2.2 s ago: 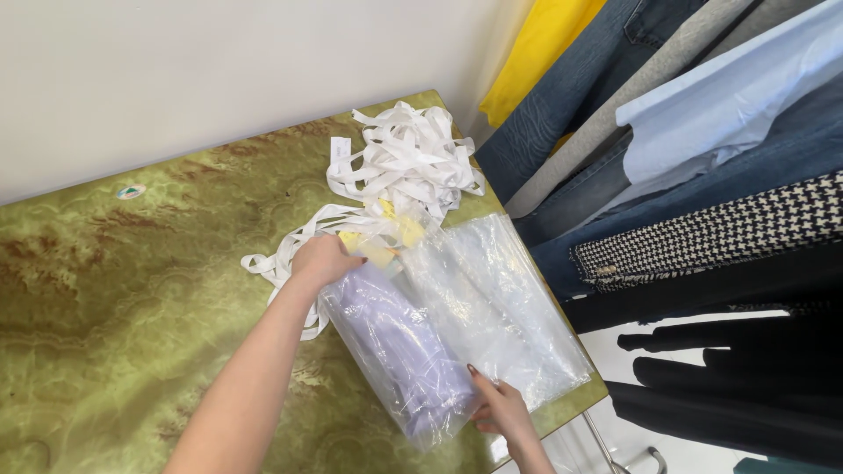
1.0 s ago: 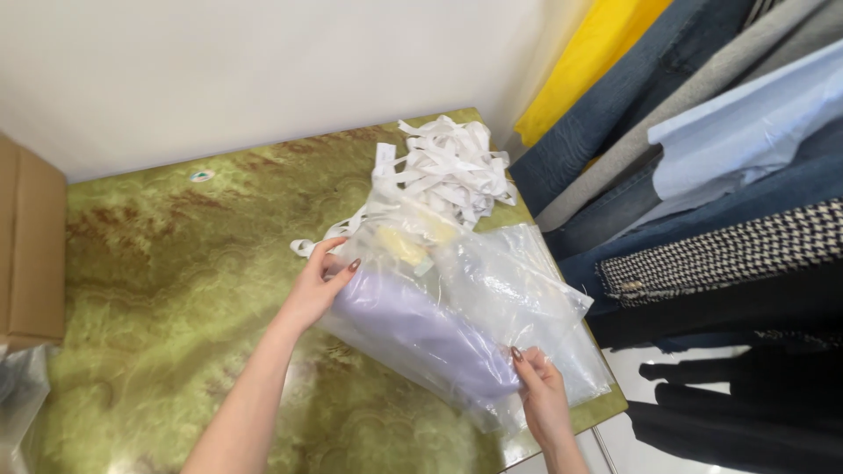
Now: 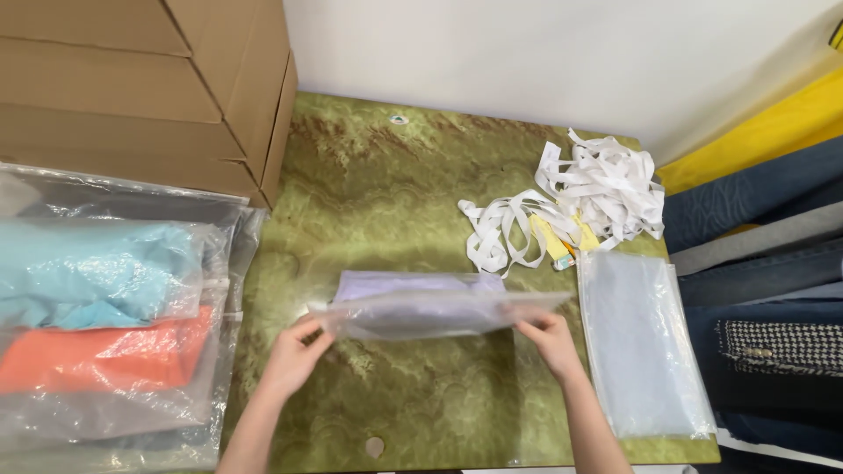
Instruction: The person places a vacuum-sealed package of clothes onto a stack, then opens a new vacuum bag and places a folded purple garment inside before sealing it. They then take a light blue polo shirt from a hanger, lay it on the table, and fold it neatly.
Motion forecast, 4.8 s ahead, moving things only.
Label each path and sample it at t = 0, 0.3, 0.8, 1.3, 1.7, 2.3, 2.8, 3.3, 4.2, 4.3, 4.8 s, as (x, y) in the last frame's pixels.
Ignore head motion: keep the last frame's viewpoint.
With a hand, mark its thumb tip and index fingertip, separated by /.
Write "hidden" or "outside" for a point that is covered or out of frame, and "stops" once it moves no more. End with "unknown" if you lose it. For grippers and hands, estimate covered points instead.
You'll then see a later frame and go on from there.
left hand: (338, 332)/(344, 317) (333, 341)/(352, 335) (335, 319)/(347, 330) (348, 326)/(358, 314) (347, 306)/(355, 316) (347, 297)/(345, 305) (415, 314)/(410, 278) (417, 289)/(410, 263) stops
right hand: (516, 324)/(509, 316) (514, 341)/(500, 332) (511, 324)/(497, 334) (510, 319)/(500, 304) (511, 301)/(504, 305) (499, 296)/(495, 305) (493, 297)/(513, 299) (434, 281)/(442, 256) stops

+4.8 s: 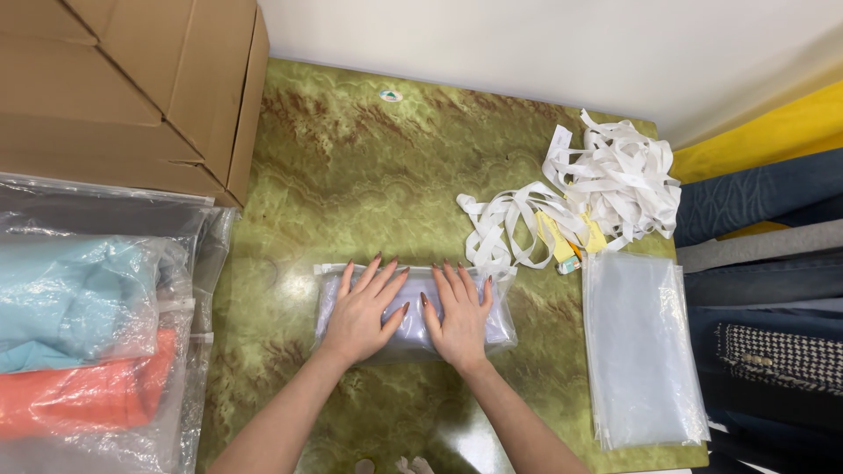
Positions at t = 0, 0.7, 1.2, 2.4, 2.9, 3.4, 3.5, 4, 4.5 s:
clear zip bag with purple garment: (414, 309) (416, 318) (414, 324) (411, 318) (409, 311) (412, 304) (414, 303) (422, 322) (434, 335)
left hand: (405, 309)/(406, 274) (408, 305)/(408, 273) (406, 299)/(406, 270) (408, 302)/(408, 272) (358, 305)/(346, 277) (338, 304)/(313, 304) (336, 306)/(315, 307) (325, 341)/(320, 346) (291, 381)/(288, 396)
right hand: (424, 298)/(434, 271) (424, 297)/(434, 271) (422, 295)/(430, 271) (422, 297)/(429, 272) (478, 309)/(496, 286) (491, 310)/(506, 312) (497, 312)/(506, 312) (501, 338)/(499, 339) (504, 383)/(500, 371)

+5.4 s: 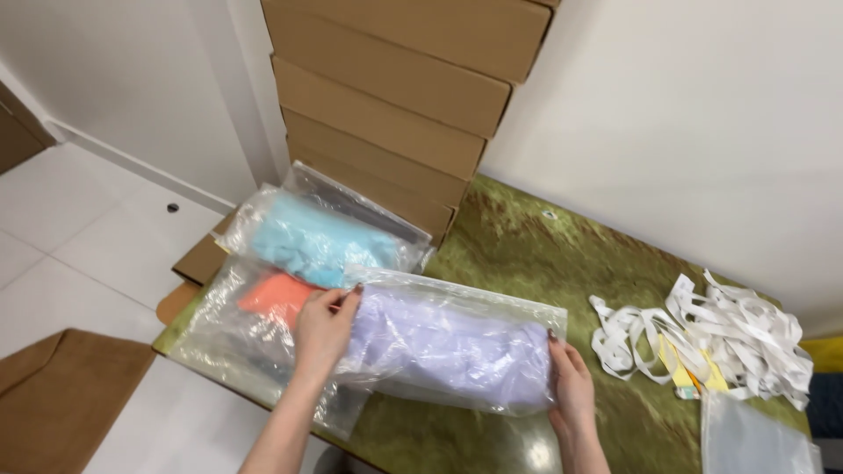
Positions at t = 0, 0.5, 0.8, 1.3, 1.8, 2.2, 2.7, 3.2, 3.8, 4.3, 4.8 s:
clear zip bag with purple garment: (450, 342) (380, 260) (385, 250) (383, 250) (357, 225) (357, 225) (357, 225) hidden hidden hidden hidden
left hand: (361, 290)/(362, 310) (260, 163)/(260, 178) (273, 155)/(252, 142) (300, 181)/(298, 166) (337, 188)/(341, 178) (496, 366)/(497, 355) outside/(571, 454) outside unknown
right hand: (548, 344)/(546, 341) (430, 225)/(452, 227) (407, 203)/(447, 197) (363, 210)/(384, 200) (435, 276)/(456, 264) (554, 401)/(562, 392) outside outside unknown

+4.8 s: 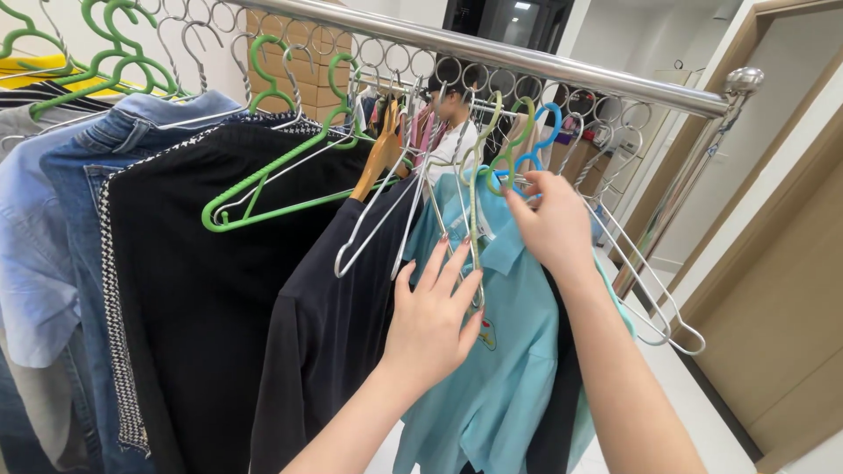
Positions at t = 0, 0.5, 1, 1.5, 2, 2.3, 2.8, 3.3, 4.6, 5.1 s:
light blue polo shirt: (498, 349) (491, 344) (508, 343) (482, 473) outside outside outside outside outside outside
green plastic hanger: (501, 182) (495, 181) (519, 181) (503, 373) outside outside outside outside outside (564, 407)
left hand: (479, 306)/(479, 274) (479, 316)/(483, 282) (475, 312)/(471, 284) (453, 361)/(441, 327) outside outside outside outside outside outside
right hand: (508, 195)/(522, 179) (501, 187)/(515, 207) (528, 195)/(537, 211) (519, 397)/(549, 423) outside outside outside outside outside (580, 352)/(626, 409)

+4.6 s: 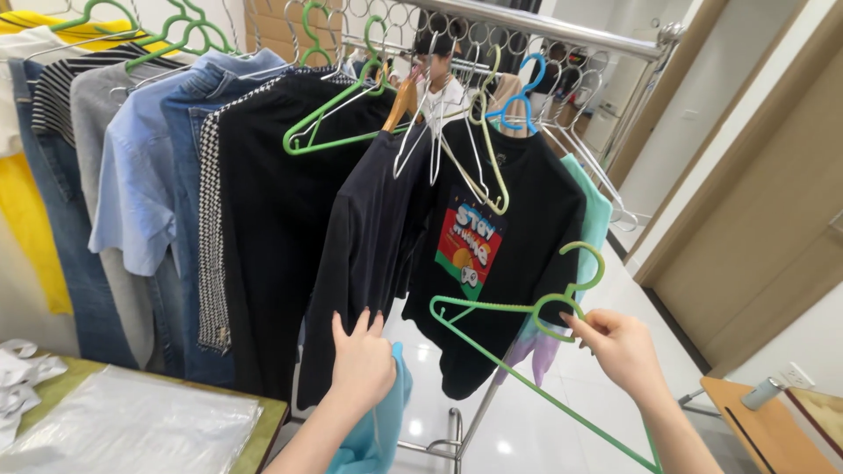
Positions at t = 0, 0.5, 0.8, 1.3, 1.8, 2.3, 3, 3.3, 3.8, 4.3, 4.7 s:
light blue polo shirt: (375, 424) (427, 371) (451, 325) (442, 303) (436, 311) (390, 406) outside outside outside outside outside
green plastic hanger: (547, 345) (541, 234) (528, 169) (514, 135) (509, 138) (490, 163) hidden hidden hidden hidden hidden
left hand: (383, 356)/(381, 362) (408, 330)/(404, 339) (433, 302)/(428, 308) (429, 291)/(424, 299) (423, 292)/(420, 299) (383, 319)/(375, 326) outside outside unknown
right hand: (567, 316)/(581, 348) (550, 204)/(575, 228) (536, 143)/(548, 160) (531, 99)/(538, 111) (509, 107)/(528, 129) (442, 330)/(437, 333) (329, 454)/(326, 446) (290, 417)/(288, 417) outside outside outside

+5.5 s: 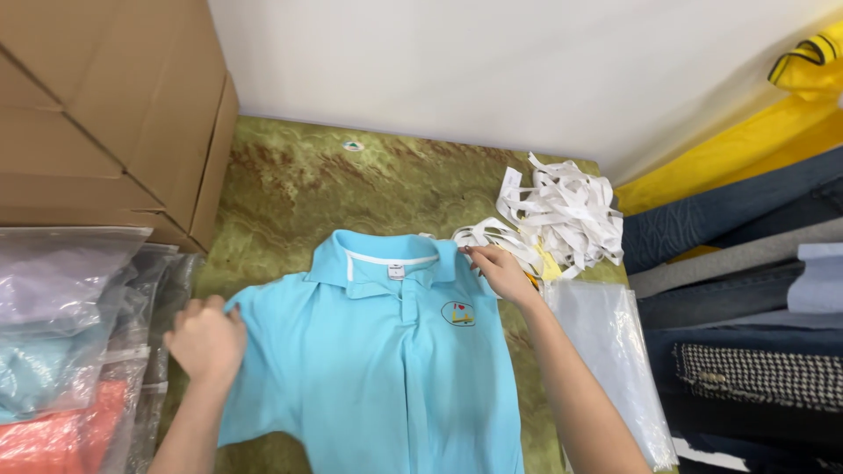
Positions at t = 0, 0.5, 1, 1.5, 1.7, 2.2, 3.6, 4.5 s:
light blue polo shirt: (395, 362) (390, 372) (369, 381) (383, 377) (384, 381) (390, 381) (375, 355) (373, 339)
left hand: (235, 319)/(225, 314) (308, 337)/(278, 311) (310, 336)/(282, 309) (311, 334)/(284, 307) (310, 332)/(284, 307) (311, 330)/(285, 307) (297, 312)/(278, 306) (312, 324)/(266, 333)
right hand: (470, 252)/(462, 253) (488, 320)/(499, 334) (397, 387)/(403, 381) (474, 353)/(476, 331) (465, 363)/(469, 346) (494, 346)/(492, 346) (384, 280)/(389, 289) (311, 383)/(322, 354)

